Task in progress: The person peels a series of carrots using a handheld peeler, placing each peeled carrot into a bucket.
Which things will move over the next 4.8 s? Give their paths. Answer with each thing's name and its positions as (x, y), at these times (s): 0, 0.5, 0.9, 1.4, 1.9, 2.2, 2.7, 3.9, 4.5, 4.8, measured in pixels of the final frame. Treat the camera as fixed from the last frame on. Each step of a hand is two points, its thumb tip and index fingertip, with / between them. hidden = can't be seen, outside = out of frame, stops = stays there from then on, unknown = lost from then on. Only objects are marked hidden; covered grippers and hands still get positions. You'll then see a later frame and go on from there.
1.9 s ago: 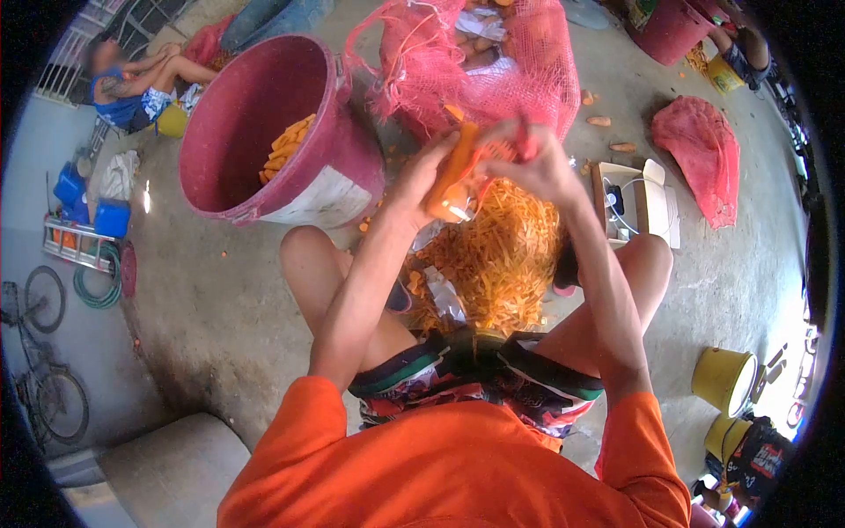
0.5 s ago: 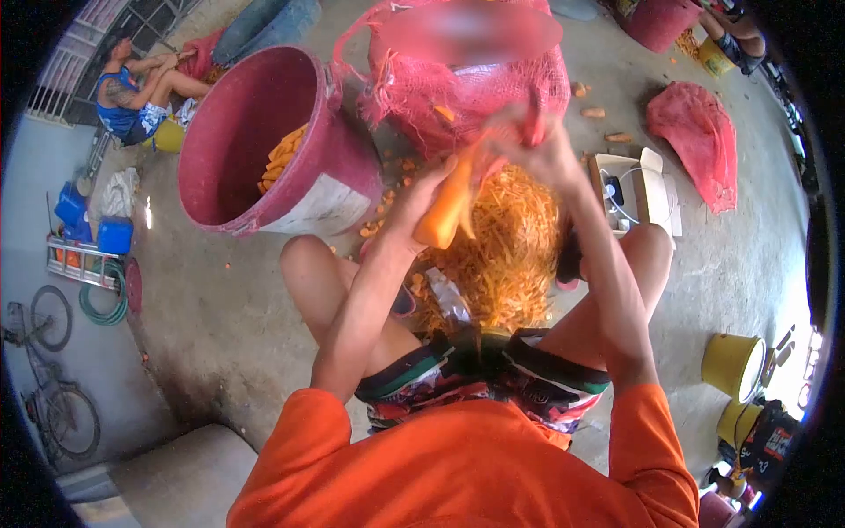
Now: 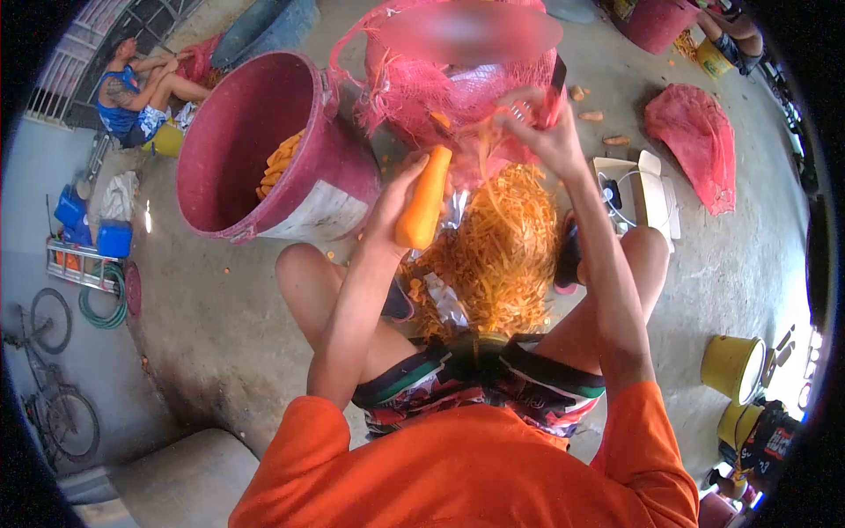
tapered carrot: (424, 201) (428, 203) (431, 207) (434, 210) (408, 150) (421, 157) (429, 155) (416, 185) (255, 176) hidden
orange peeler: (486, 132) (460, 195) (451, 217) (471, 150) (514, 140) hidden hidden (500, 213) (520, 209) (530, 207)
red-handled knife: (553, 95) (505, 154) (496, 172) (525, 120) (542, 128) (476, 157) (460, 166) (474, 167) (488, 184) (496, 175)
left hand: (420, 156)/(441, 155) (434, 156)/(444, 151) (437, 160)/(450, 155) (436, 163)/(461, 164) (369, 146)/(383, 146) (394, 156)/(420, 149) (439, 161)/(440, 145) (442, 203)/(421, 176) (306, 143)/(318, 131) (477, 30)/(482, 33)
right hand: (498, 122)/(500, 109) (462, 177)/(449, 164) (461, 199)/(449, 180) (481, 147)/(478, 132) (521, 144)/(524, 128) (475, 171)/(476, 158) (473, 180)/(467, 159) (485, 181)/(489, 169) (497, 196)/(513, 193) (509, 188)/(519, 186)

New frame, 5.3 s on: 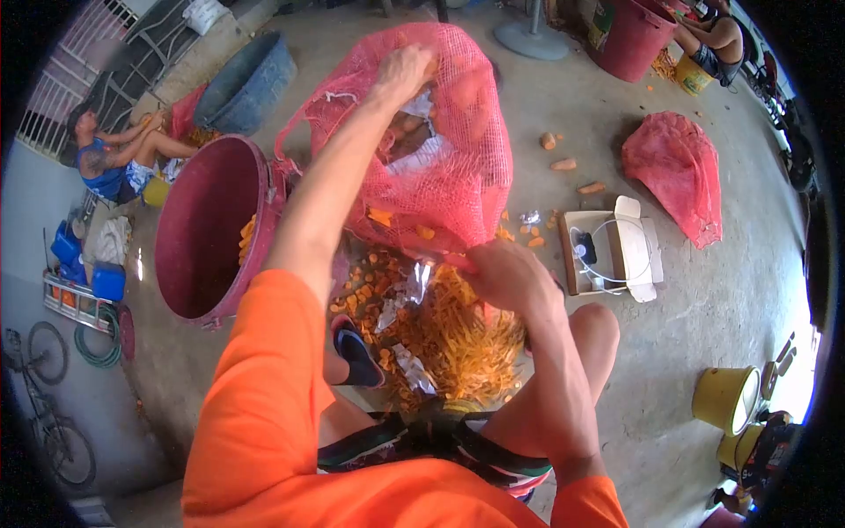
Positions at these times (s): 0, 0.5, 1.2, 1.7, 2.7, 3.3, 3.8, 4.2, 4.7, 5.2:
thick carrot: (428, 67) (325, 252) (307, 259) (347, 275) (355, 302) (365, 295) (367, 296) (360, 310) (360, 279) (363, 300)
orange peeler: (483, 304) hidden hidden (374, 286) (353, 296) (410, 224) (364, 322) (378, 287) (367, 300) (371, 312)
red-handled knife: (446, 257) (414, 259) (358, 241) (423, 242) (397, 273) (476, 174) (399, 292) (419, 257) (404, 248) (408, 272)
left hand: (423, 74)/(429, 59) (328, 236)/(343, 221) (321, 271)/(316, 252) (321, 238)/(355, 234) (336, 252)/(366, 244) (351, 252)/(376, 248) (355, 252)/(377, 244) (350, 266)/(378, 263) (348, 239)/(377, 231) (352, 248)/(376, 250)
right hand: (468, 273)/(479, 268) (410, 279)/(420, 266) (366, 255)/(359, 232) (381, 279)/(373, 256) (371, 284)/(361, 275) (418, 209)/(415, 193) (377, 289)/(366, 276) (389, 268)/(378, 259) (371, 283)/(365, 263) (375, 300)/(365, 278)

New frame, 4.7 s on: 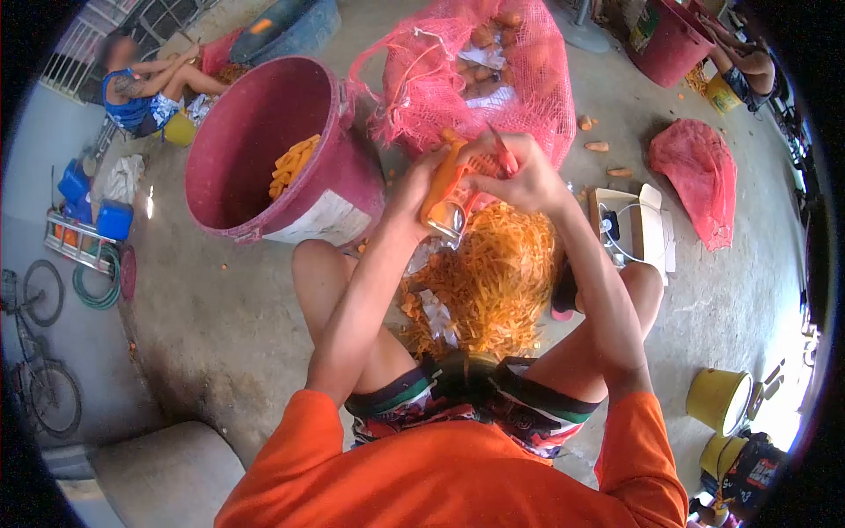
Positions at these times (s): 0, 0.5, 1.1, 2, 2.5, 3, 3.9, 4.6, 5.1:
thick carrot: (442, 189) (443, 209) (444, 190) (446, 200) (446, 206) (444, 193) (449, 211) (452, 184) (458, 200)
orange peeler: (461, 201) (463, 213) (475, 207) (480, 189) (471, 190) (463, 200) (502, 147) (477, 194) (508, 154)
red-handled knife: (506, 156) (507, 177) (512, 172) (524, 157) (515, 158) (511, 147) (564, 115) (531, 140) (571, 115)
left hand: (443, 145)/(468, 145) (446, 154)/(467, 161) (445, 147)/(466, 153) (447, 157)/(466, 162) (440, 157)/(461, 159) (439, 152)/(464, 154) (450, 164)/(471, 170) (446, 149)/(466, 148) (457, 164)/(475, 163)
right hand: (469, 184)/(465, 165) (469, 202)/(464, 177) (472, 208)/(468, 182) (484, 184)/(478, 172) (478, 185)/(473, 172) (468, 185)/(466, 170) (519, 133)/(520, 117) (480, 185)/(476, 163) (520, 140)/(521, 125)

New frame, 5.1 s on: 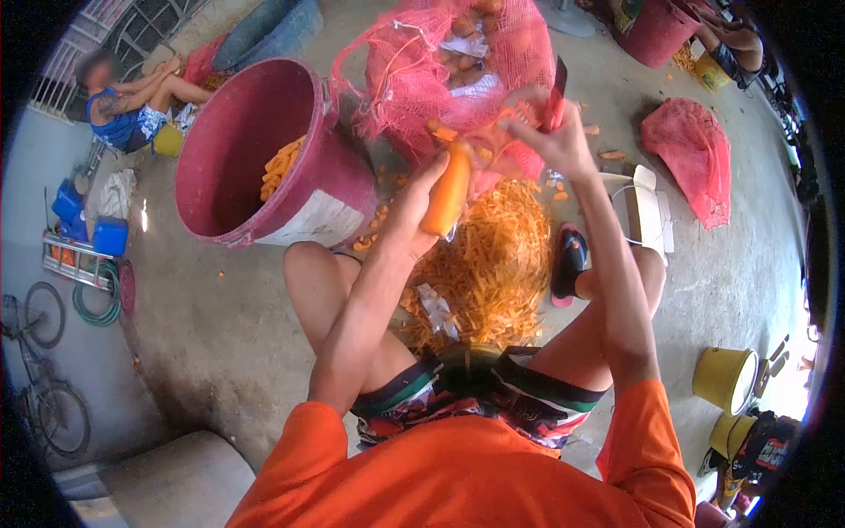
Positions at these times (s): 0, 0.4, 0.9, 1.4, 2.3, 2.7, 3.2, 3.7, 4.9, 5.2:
thick carrot: (446, 190) (440, 192) (442, 195) (445, 205) (434, 156) (442, 164) (442, 165) (432, 170) hidden hidden
orange peeler: (494, 140) (493, 138) (484, 169) (467, 187) hidden hidden hidden hidden (557, 185) (562, 176)
red-handled knife: (556, 96) (554, 101) (534, 138) (520, 150) (468, 166) (475, 160) (487, 152) (477, 174) (529, 130) (533, 121)
left hand: (442, 154)/(462, 152) (434, 153)/(460, 154) (435, 154)/(457, 151) (437, 156)/(462, 157) (455, 163)/(454, 159) (464, 175)/(456, 169) (438, 154)/(448, 150) (455, 180)/(436, 162) (462, 30)/(481, 20) (463, 28)/(481, 18)
right hand: (505, 125)/(505, 110) (500, 129)/(501, 113) (483, 168)/(479, 149) (479, 175)/(472, 156) (485, 176)/(477, 157) (489, 168)/(481, 149) (479, 173)/(482, 157) (470, 186)/(466, 162) (546, 156)/(551, 144) (552, 147)/(555, 134)

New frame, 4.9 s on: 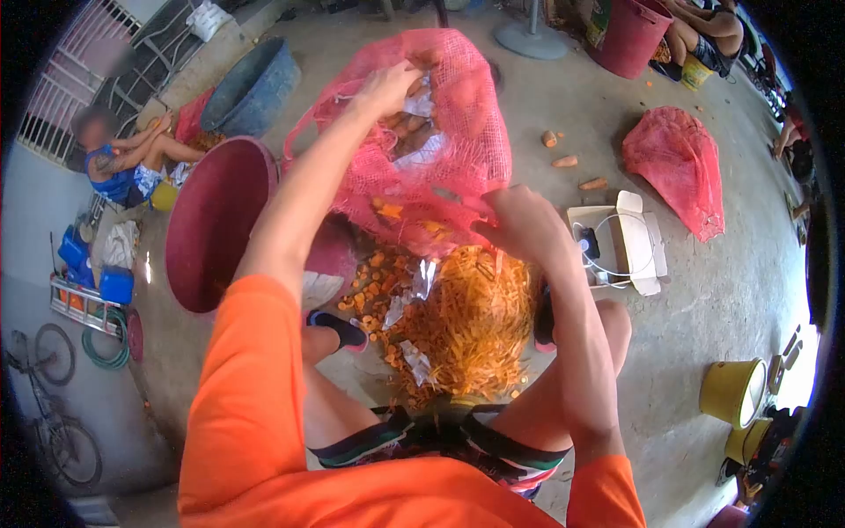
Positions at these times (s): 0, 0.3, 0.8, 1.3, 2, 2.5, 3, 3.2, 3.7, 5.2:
slender carrot: (415, 82) (412, 85) (384, 221) (374, 257) (373, 263) (380, 267) (381, 272) (382, 274) (379, 260) (385, 277)
orange peeler: (499, 256) (504, 245) hidden hidden (392, 269) (390, 276) (420, 213) (418, 219) (384, 267) (423, 219)
red-handled knife: (465, 201) (470, 189) (448, 213) (433, 203) (428, 228) (431, 236) (476, 172) (466, 185) (425, 221) (476, 181)
left hand: (403, 90)/(422, 75) (403, 88)/(421, 74) (383, 215)/(377, 201) (385, 261)/(380, 241) (371, 225)/(384, 210) (376, 232)/(392, 222) (376, 237)/(394, 233) (375, 239)/(392, 231) (376, 226)/(395, 213) (379, 242)/(402, 232)
right hand: (484, 227)/(491, 211) (491, 216)/(496, 199) (444, 237)/(444, 227) (433, 216)/(440, 207) (399, 263)/(389, 238) (401, 264)/(393, 251) (426, 216)/(426, 198) (427, 214)/(425, 196) (393, 251)/(387, 231) (434, 205)/(433, 187)

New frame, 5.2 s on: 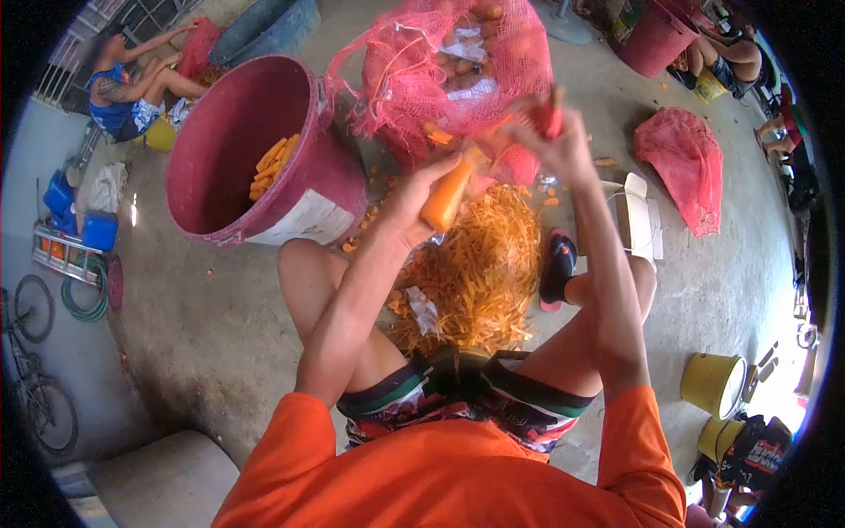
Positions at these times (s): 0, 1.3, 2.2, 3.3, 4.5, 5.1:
slender carrot: (449, 191) (447, 186) (443, 185) (441, 196) (446, 181) (425, 164)
orange peeler: (495, 140) (495, 137) (461, 201) (465, 183) (516, 123) (472, 173)
red-handled knife: (552, 114) (557, 105) (512, 160) (525, 146) (580, 97) (494, 151)
left hand: (453, 153)/(471, 150) (448, 148)/(467, 146) (448, 141)/(464, 142) (439, 136)/(459, 144) (443, 143)/(466, 146) (413, 136)/(433, 139)
right hand: (509, 128)/(510, 111) (510, 120)/(509, 107) (478, 175)/(473, 155) (481, 169)/(476, 154) (528, 111)/(531, 101) (490, 172)/(492, 155)

